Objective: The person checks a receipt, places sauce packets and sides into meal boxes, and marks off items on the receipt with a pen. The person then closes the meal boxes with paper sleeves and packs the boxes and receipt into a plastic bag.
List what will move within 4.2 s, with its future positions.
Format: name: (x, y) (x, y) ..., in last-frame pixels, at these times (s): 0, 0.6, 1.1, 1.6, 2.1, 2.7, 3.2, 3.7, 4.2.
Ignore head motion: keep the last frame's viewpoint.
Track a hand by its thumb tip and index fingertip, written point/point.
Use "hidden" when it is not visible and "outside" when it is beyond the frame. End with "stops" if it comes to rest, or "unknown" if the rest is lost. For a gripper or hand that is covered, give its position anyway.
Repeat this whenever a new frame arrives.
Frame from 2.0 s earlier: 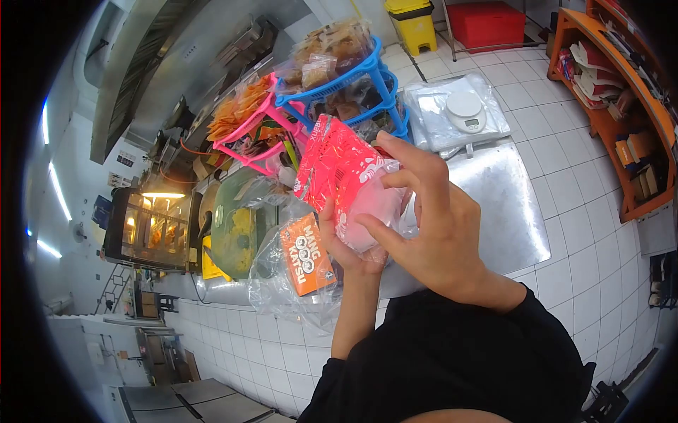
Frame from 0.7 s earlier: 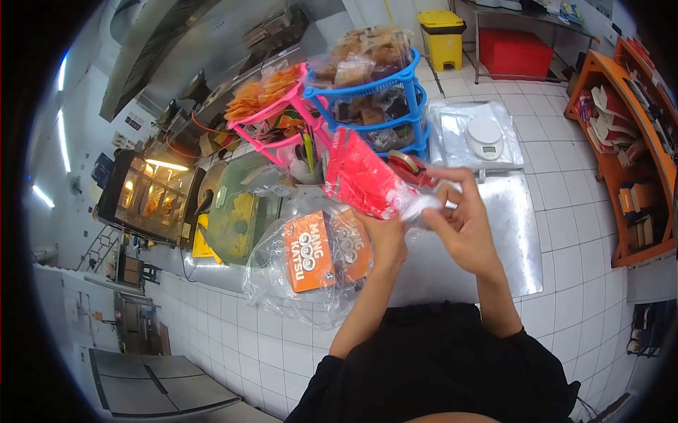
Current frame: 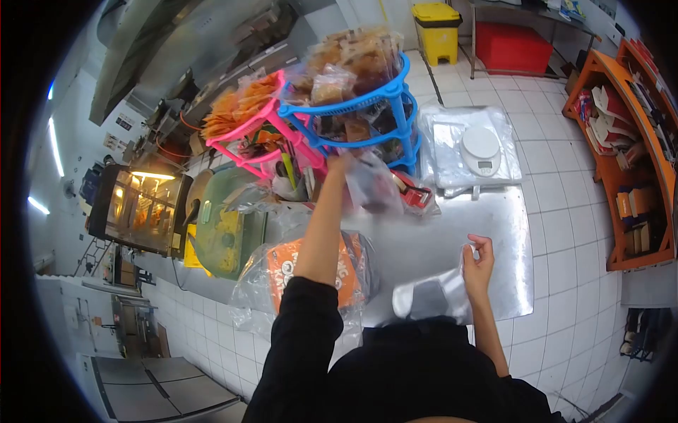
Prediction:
small clear plastic bag: (432, 296) (435, 286) (247, 306) (288, 287) (211, 307) (222, 330) (217, 321) hidden hidden
large clear plastic bag: (291, 280) (291, 280) (274, 312) (238, 304) (267, 306) (270, 315) (264, 311) (266, 297) (266, 297)
white paper receipt: hidden hidden hidden hidden hidden (317, 322) (289, 335) (281, 322) (278, 331)
left hand: (357, 152)/(351, 155) (249, 250)/(230, 213) (207, 297)/(213, 293) (187, 293)/(177, 258) (201, 317)/(194, 283) (230, 340)/(226, 309) (219, 327)/(213, 298) (224, 310)/(210, 285) (272, 298)/(274, 292)
right hand: (465, 245)/(469, 236) (446, 278)/(451, 255) (255, 309)/(248, 298) (273, 277)/(268, 266) (243, 305)/(228, 291) (316, 330)/(331, 308) (300, 351)/(300, 337) (288, 326)/(292, 328) (285, 360)/(290, 358)

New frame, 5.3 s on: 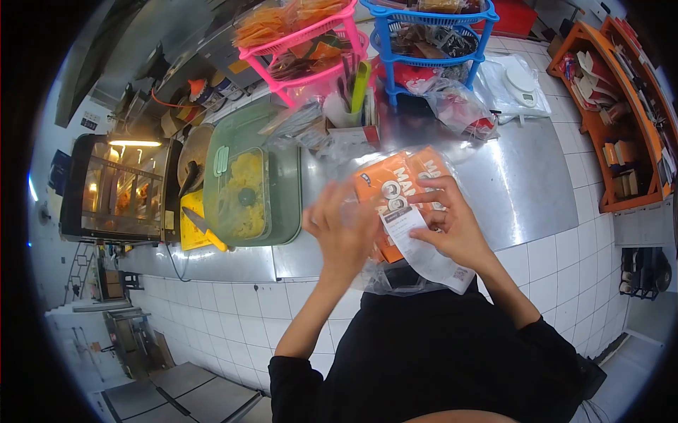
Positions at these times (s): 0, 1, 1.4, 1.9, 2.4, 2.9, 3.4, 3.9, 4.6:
large clear plastic bag: (397, 217) (403, 208) (417, 220) (436, 236) (397, 227) (410, 208) (410, 235) (426, 220) (409, 220)
orange Mang Katsu meal box: (390, 201) (390, 201) (390, 201) (390, 201) (390, 201) (390, 201) (381, 220) (391, 226) (377, 226)
orange Mang Katsu meal box: (432, 178) (432, 178) (432, 178) (432, 178) (432, 178) (432, 178) (450, 216) (450, 207) (434, 200)
white paper receipt: (424, 249) (409, 210) (411, 214) (400, 208) (401, 222) (407, 200) (406, 205) (420, 240) hidden
left hand: (372, 208)/(373, 203) (376, 180)/(368, 142) (426, 235)/(412, 177) (424, 246)/(430, 182) (415, 215)/(419, 181) (357, 160)/(394, 176) (404, 194)/(428, 246) (409, 149)/(431, 175) (431, 227)/(407, 172)
right hand: (416, 231)/(420, 190) (396, 178)/(392, 155) (441, 260)/(455, 245) (511, 255)/(513, 226) (442, 213)/(406, 149) (476, 99)/(465, 80) (452, 173)/(434, 177) (444, 231)/(406, 159) (378, 235)/(370, 222)

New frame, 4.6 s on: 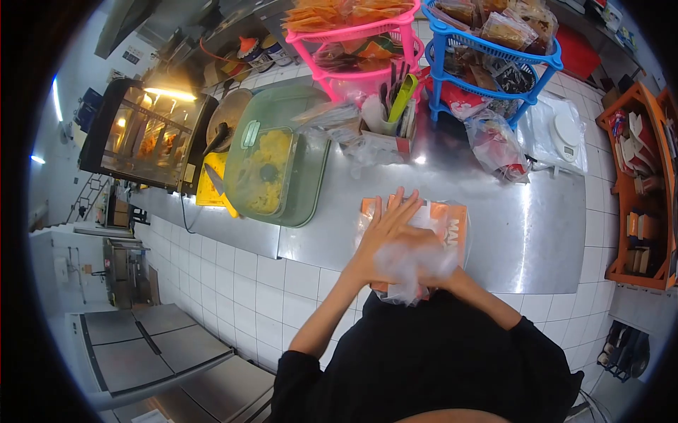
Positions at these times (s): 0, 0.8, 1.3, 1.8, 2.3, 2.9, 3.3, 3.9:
large clear plastic bag: (411, 252) (405, 237) (404, 237) (403, 244) (406, 243) (529, 312) (603, 337) (649, 285)
orange Mang Katsu meal box: (383, 241) (383, 241) (383, 241) (383, 241) (397, 242) (488, 295) (591, 317) (632, 288)
orange Mang Katsu meal box: (447, 235) (447, 235) (447, 235) (447, 235) (446, 242) (551, 315) (603, 344) (640, 306)
white paper receipt: hidden hidden (410, 210) (410, 210) (410, 250) (530, 308) hidden hidden
left hand: (429, 264)/(423, 205) (420, 280)/(412, 246) (420, 255)/(427, 242) (404, 248)/(414, 240) (402, 230)/(409, 218) (538, 293)/(521, 298) (628, 319)/(619, 321) (646, 254)/(641, 247)
right hand: (378, 255)/(374, 241) (386, 225)/(378, 224) (368, 111)/(364, 92) (368, 100)/(364, 82) (379, 68)/(382, 50) (533, 346)/(566, 305) (621, 317)/(628, 311) unknown

